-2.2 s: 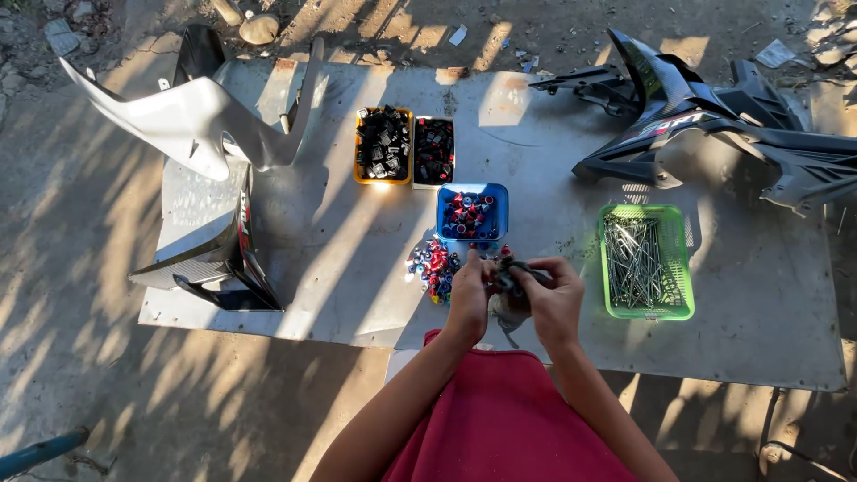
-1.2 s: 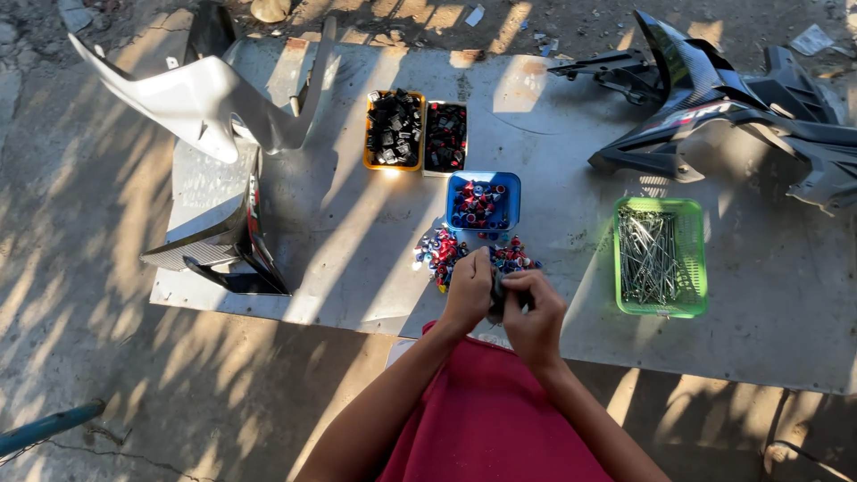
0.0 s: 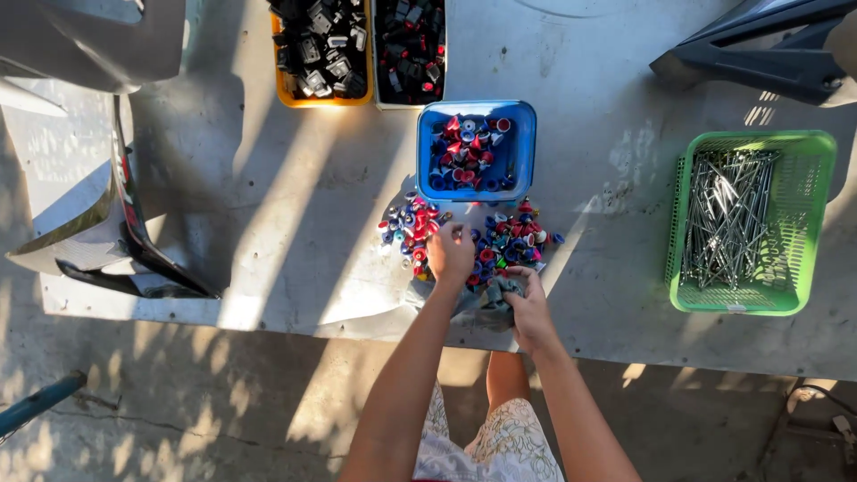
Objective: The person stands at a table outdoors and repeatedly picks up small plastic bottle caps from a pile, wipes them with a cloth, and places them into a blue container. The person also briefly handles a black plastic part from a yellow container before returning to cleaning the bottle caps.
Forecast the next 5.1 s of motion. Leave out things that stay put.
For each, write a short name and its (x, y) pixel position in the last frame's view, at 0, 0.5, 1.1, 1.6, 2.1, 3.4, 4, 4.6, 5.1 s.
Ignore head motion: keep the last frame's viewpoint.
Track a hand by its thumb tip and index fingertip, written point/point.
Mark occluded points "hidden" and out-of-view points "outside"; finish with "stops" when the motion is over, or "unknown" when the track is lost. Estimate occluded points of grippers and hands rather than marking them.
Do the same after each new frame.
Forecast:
grey cloth rag: (493, 297) (494, 314) (552, 455) outside outside outside outside outside (562, 466)
left hand: (467, 228)/(466, 230) (462, 227)/(460, 237) (539, 444)/(549, 433) outside outside outside outside outside outside
right hand: (503, 290)/(509, 271) (513, 302)/(526, 275) (559, 456)/(567, 421) outside outside outside outside outside (606, 455)/(610, 443)

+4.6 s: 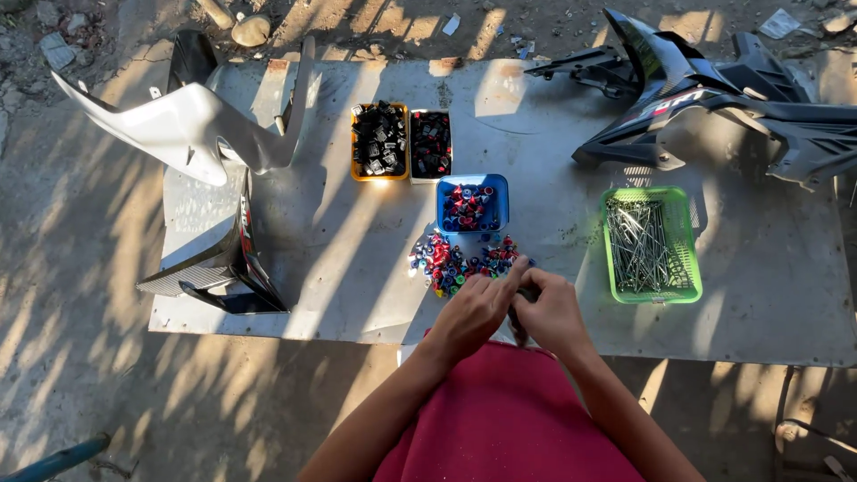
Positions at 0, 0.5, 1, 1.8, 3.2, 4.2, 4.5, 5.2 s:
grey cloth rag: (521, 311) (503, 301) (472, 272) (483, 259) (513, 272) (524, 289) (501, 292) (489, 293)
small red cap: hidden (486, 264) (449, 200) hidden hidden hidden hidden hidden
left hand: (501, 291)/(524, 260) (494, 274)/(488, 228) (459, 202)/(451, 196) (475, 263)/(476, 258) (500, 290)/(502, 283) (493, 276)/(503, 268) (491, 272)/(505, 251) (487, 278)/(492, 274)
right hand: (514, 298)/(509, 302) (524, 289)/(526, 282) (495, 249)/(497, 248) (485, 263)/(484, 252) (516, 259)/(512, 253) (542, 264)/(533, 254) (504, 285)/(491, 263) (491, 280)/(501, 292)

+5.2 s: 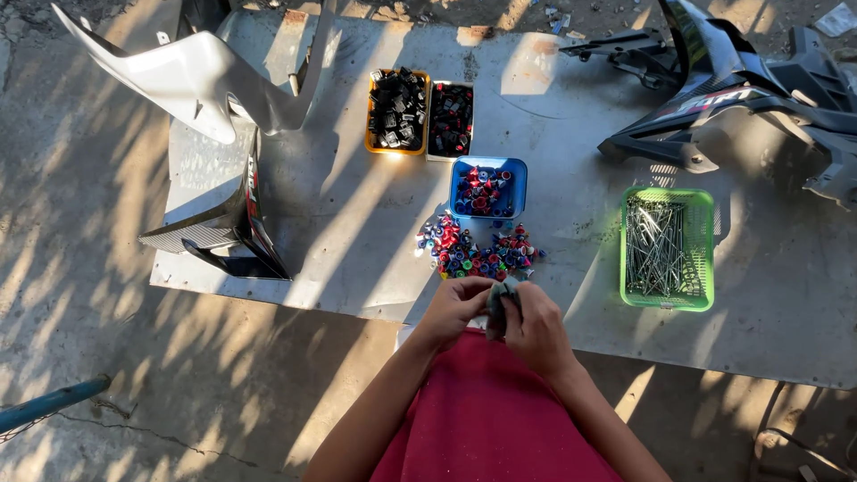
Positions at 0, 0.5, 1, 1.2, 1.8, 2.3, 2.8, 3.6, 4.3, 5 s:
grey cloth rag: (499, 308) (484, 272) (489, 249) (487, 249) (489, 267) (520, 324) (530, 307) (524, 311) (516, 295) (501, 284)
left hand: (498, 291)/(504, 287) (466, 216)/(460, 216) (477, 225)/(473, 230) (471, 231)/(471, 235) (486, 253)/(487, 254) (511, 288)/(510, 285) (521, 288)/(517, 284) (510, 274)/(510, 254) (508, 311)/(518, 300) (491, 287)/(504, 287)
right hand: (503, 295)/(512, 308) (503, 262)/(499, 257) (515, 228)/(499, 240) (490, 241)/(497, 230) (495, 260)/(493, 258) (525, 301)/(514, 293) (537, 280)/(520, 275) (520, 281)/(520, 292) (518, 296)/(507, 280) (504, 302)/(499, 284)

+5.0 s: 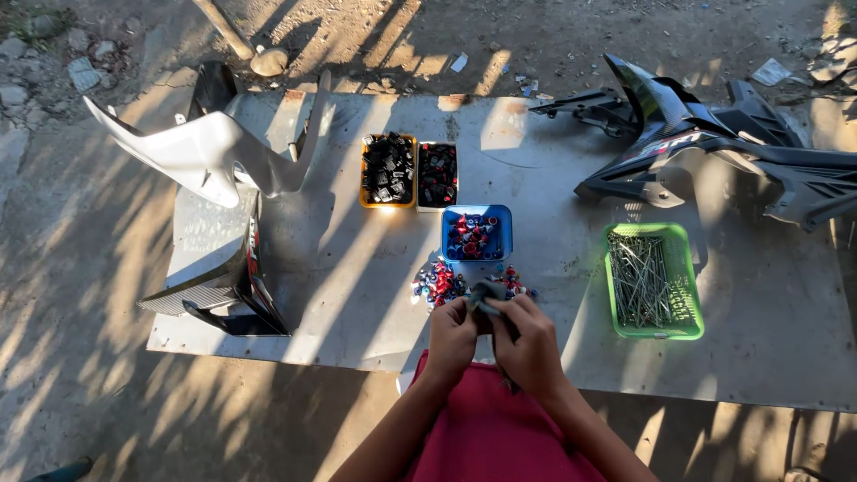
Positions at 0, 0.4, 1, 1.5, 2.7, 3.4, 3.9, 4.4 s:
grey cloth rag: (489, 303) (493, 330) (481, 292) (463, 303) (471, 275) (494, 301) (487, 331) (494, 297)
left hand: (480, 309)/(493, 308) (482, 274)/(481, 279) (437, 250)/(435, 243) (447, 250)/(441, 255) (465, 277)/(466, 276) (481, 302)/(481, 285) (485, 334)/(491, 320) (448, 254)/(447, 262)
right hand: (493, 319)/(487, 303) (491, 296)/(487, 300) (486, 271)/(489, 259) (471, 295)/(469, 278) (477, 273)/(473, 265) (506, 298)/(502, 284) (494, 330)/(486, 314) (513, 280)/(503, 270)

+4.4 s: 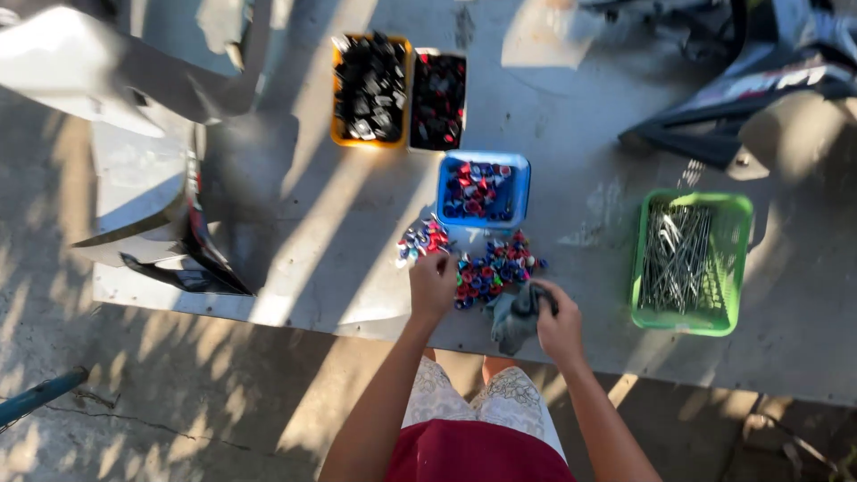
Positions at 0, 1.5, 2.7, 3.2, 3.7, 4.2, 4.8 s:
grey cloth rag: (516, 317) (500, 320) (502, 417) (523, 448) (494, 410) (493, 328) (489, 255)
left hand: (457, 258)/(456, 266) (497, 329)/(503, 316) (483, 378)/(464, 417) (501, 404)/(472, 394) (489, 375)/(487, 374) (469, 293)/(462, 289) (458, 200)/(453, 204)
right hand: (544, 297)/(532, 281) (510, 332)/(505, 317) (498, 379)/(496, 383) (536, 425)/(519, 412) (508, 399)/(493, 391) (524, 294)/(516, 288) (509, 207)/(499, 201)

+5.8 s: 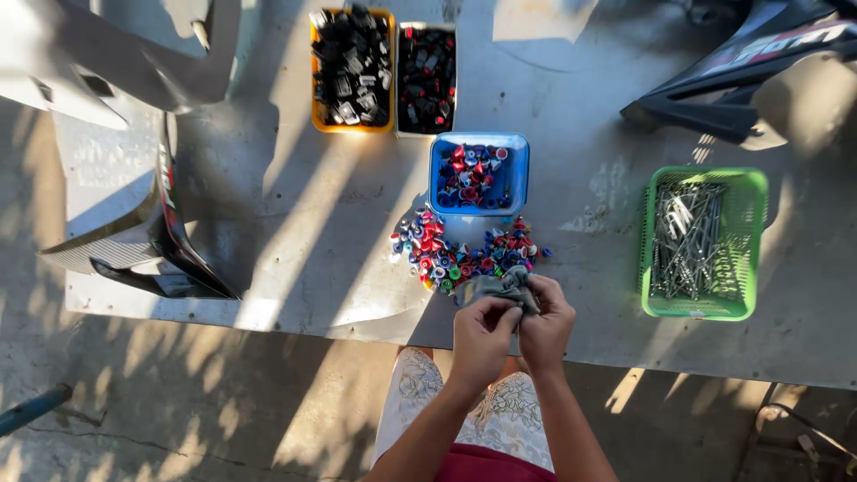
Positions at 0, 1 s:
grey cloth rag: (498, 291) (548, 439)
left hand: (519, 312)/(521, 308) (535, 392)/(534, 409)
right hand: (524, 294)/(520, 282) (563, 443)/(560, 441)

